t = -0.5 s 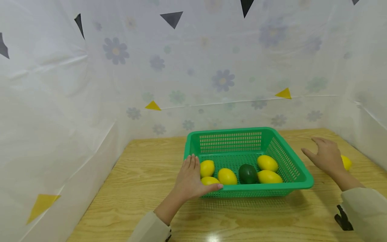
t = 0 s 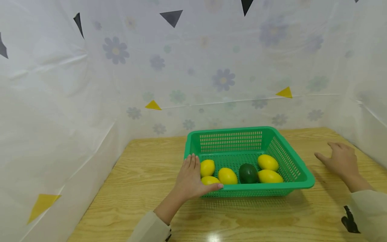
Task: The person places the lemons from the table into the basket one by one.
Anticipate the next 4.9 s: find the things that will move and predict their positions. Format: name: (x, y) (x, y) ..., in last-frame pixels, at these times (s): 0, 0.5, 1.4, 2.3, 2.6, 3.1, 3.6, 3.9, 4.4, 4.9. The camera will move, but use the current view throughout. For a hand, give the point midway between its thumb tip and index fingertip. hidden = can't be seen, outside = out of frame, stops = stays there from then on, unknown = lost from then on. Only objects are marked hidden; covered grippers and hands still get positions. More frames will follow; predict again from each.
yellow lemon: (341, 161) (337, 160) (337, 160) (336, 160) (333, 160) (330, 157) (326, 150) (324, 147) (322, 145) (318, 142)
right hand: (323, 147) (332, 154) (339, 160) (338, 161) (335, 161) (330, 156) (325, 150) (323, 147) (322, 144) (317, 140)

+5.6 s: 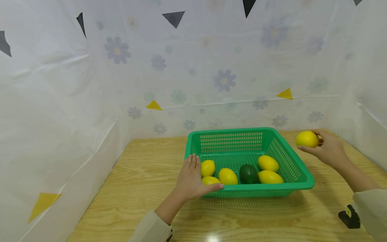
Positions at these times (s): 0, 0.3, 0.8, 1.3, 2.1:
yellow lemon: (307, 140) (300, 139) (284, 137) (266, 141) (246, 145)
right hand: (306, 140) (299, 138) (284, 137) (266, 140) (247, 144)

